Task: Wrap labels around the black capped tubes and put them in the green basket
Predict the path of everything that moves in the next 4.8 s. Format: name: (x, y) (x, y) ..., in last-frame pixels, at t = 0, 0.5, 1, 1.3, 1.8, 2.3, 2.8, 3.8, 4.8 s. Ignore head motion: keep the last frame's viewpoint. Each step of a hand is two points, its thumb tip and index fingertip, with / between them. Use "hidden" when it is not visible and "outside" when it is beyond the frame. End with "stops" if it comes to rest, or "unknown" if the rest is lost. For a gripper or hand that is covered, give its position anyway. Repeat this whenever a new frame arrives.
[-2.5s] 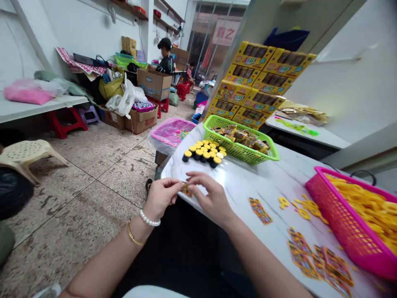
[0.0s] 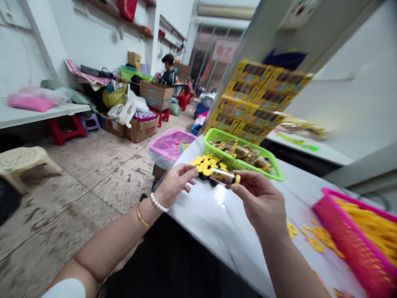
yellow printed sleeve label: (221, 176) (226, 184) (226, 184) (224, 184) (226, 188) (224, 191) (223, 188) hidden hidden
black tube with yellow cap: (227, 177) (226, 187) (227, 187) (225, 186) (225, 190) (225, 195) (226, 192) hidden hidden
yellow printed sleeve label: hidden hidden hidden hidden hidden hidden hidden (263, 235) (236, 184)
left hand: (201, 169)/(197, 169) (238, 185)/(230, 184) (237, 185)/(228, 186) (237, 191)/(228, 187) (236, 181)/(223, 187) (230, 178)/(224, 192) (226, 176)/(223, 194) (239, 196)/(228, 201) (235, 188)/(225, 193)
right hand: (228, 183)/(234, 174) (231, 191)/(235, 187) (233, 191)/(234, 186) (228, 192)/(231, 190) (228, 193)/(232, 192) (229, 195)/(230, 188) (229, 191)/(230, 186) (262, 222)/(264, 228) (240, 183)/(236, 184)

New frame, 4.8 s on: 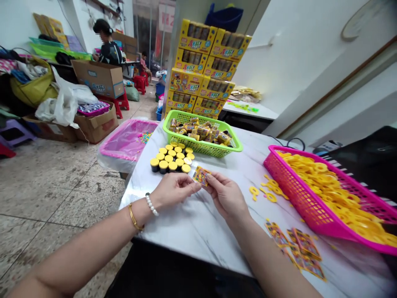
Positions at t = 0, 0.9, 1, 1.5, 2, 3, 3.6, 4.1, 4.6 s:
yellow printed sleeve label: (201, 176) (200, 179) (197, 180) (189, 175) (186, 172) (208, 169) (203, 163) (206, 168) (216, 165)
black tube with yellow cap: (185, 170) (185, 170) (185, 170) (185, 170) (185, 170) (225, 169) (218, 168) (217, 171) (223, 167)
left hand: (201, 183)/(193, 189) (198, 173)/(191, 189) (197, 172)/(191, 186) (186, 171)/(182, 173) (186, 163)/(179, 169) (209, 161)/(203, 169) (206, 161)/(200, 163) (208, 161)/(202, 167) (206, 157)/(200, 158)
right hand: (204, 175)/(202, 174) (206, 174)/(202, 183) (203, 175)/(200, 185) (196, 177)/(193, 177) (184, 178)/(185, 176) (234, 160)/(225, 159) (224, 165)/(222, 163) (219, 168)/(219, 165) (223, 169)/(226, 162)

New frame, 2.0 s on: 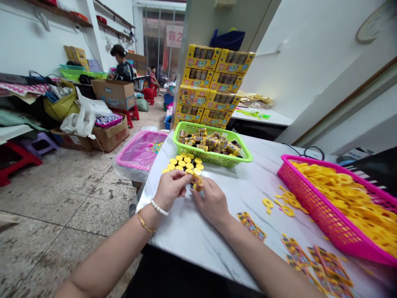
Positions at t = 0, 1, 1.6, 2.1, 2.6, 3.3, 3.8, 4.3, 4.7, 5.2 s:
yellow printed sleeve label: (197, 183) (218, 181) (212, 176) (215, 180) (225, 177) (214, 184) (212, 181) (215, 186) (212, 188) (219, 131)
black tube with yellow cap: (197, 172) (235, 179) (228, 179) (228, 182) (233, 178) (216, 185) (215, 182) (217, 187) (214, 189) (219, 131)
left hand: (196, 175)/(190, 181) (219, 173)/(213, 180) (215, 173)/(209, 175) (217, 174)/(212, 178) (215, 170)/(210, 170) (222, 177)/(216, 185) (224, 187)/(220, 182) (219, 174)/(212, 187) (213, 169)/(212, 191) (221, 176)/(215, 181)
right hand: (195, 188)/(195, 187) (243, 173)/(234, 172) (233, 177)/(231, 175) (228, 180)/(229, 177) (233, 182)/(236, 174) (217, 191)/(219, 180) (219, 192)/(221, 182) (218, 192)/(217, 182) (217, 193)/(217, 186) (221, 143)/(225, 130)

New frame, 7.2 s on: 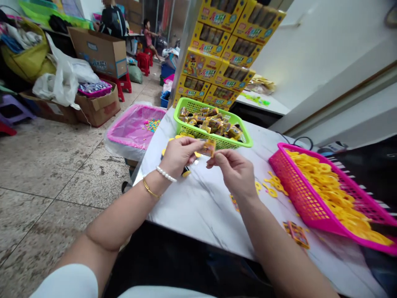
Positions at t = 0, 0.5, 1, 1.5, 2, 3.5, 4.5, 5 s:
yellow printed sleeve label: (208, 148) (209, 146) (215, 154) (215, 154) (226, 154) (223, 163) (211, 170) (213, 169)
black tube with yellow cap: (185, 171) (202, 170) (228, 158) (227, 160) (231, 161) (221, 164) (213, 171) (214, 169)
left hand: (208, 142)/(203, 148) (202, 143)/(203, 145) (206, 150)/(206, 152) (207, 151)/(207, 153) (219, 147)/(211, 148) (221, 155)/(212, 163) (220, 151)/(211, 172) (217, 151)/(211, 170)
right hand: (214, 156)/(212, 160) (201, 175)/(200, 165) (225, 162)/(227, 154) (226, 160)/(226, 158) (220, 166)/(228, 158) (226, 161)/(215, 164) (215, 171)/(217, 166) (217, 169)/(217, 167)

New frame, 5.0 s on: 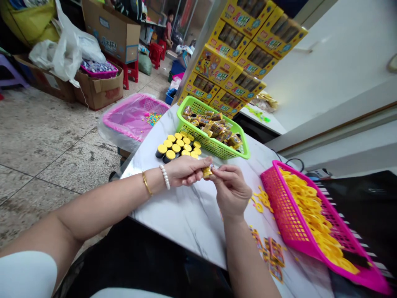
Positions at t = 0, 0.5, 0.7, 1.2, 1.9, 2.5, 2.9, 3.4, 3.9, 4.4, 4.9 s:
yellow printed sleeve label: (207, 172) (242, 120) hidden hidden hidden hidden hidden hidden hidden hidden hidden
black tube with yellow cap: (208, 173) (242, 120) hidden hidden hidden hidden hidden hidden hidden hidden hidden
yellow printed sleeve label: hidden (231, 213) (231, 213) (230, 213) (220, 165) (229, 176) (224, 174) (203, 149) (206, 155) (213, 154) (221, 156)
black tube with yellow cap: hidden hidden hidden hidden hidden hidden hidden (194, 157) (202, 163) (218, 160) (222, 162)
left hand: (213, 155)/(204, 173) (220, 163)/(210, 172) (225, 171)/(212, 177) (218, 178)/(210, 184) (212, 163)/(207, 168) (217, 162)/(215, 172) (217, 169)/(214, 179) (203, 141)/(198, 145) (202, 149)/(198, 150) (204, 153)/(199, 152) (209, 151)/(202, 153)
right hand: (210, 173)/(211, 171) (233, 140)/(237, 129) (233, 178)/(230, 174) (227, 199)/(227, 204) (222, 165)/(218, 162) (224, 169)/(209, 178) (216, 171)/(205, 181) (202, 166)/(202, 159) (201, 166)/(207, 160) (223, 161)/(220, 160) (222, 163)/(229, 160)

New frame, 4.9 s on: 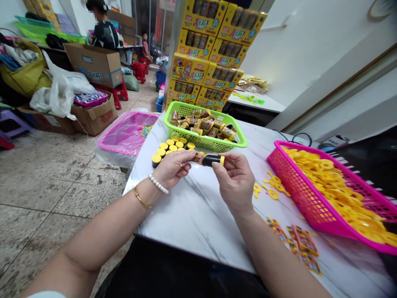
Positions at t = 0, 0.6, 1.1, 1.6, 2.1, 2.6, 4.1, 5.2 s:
yellow printed sleeve label: (198, 157) (199, 157) (203, 157) (197, 163) (203, 162) (198, 161) (202, 165) (199, 166)
black tube with yellow cap: (213, 161) (213, 160) (218, 161) (204, 164) (208, 163) (202, 161) (204, 165) (202, 167)
left hand: (199, 152)/(194, 155) (201, 152)/(193, 156) (201, 151)/(194, 156) (211, 163)/(203, 161) (206, 155)/(197, 159) (211, 165)/(204, 156) (211, 159)/(200, 167) (209, 165)/(201, 168)
right hand: (213, 162)/(221, 157) (211, 166)/(219, 157) (214, 165)/(223, 157) (204, 171)/(208, 159) (209, 169)/(213, 158) (205, 168)/(207, 162) (205, 170)/(206, 161) (205, 172)/(207, 167)

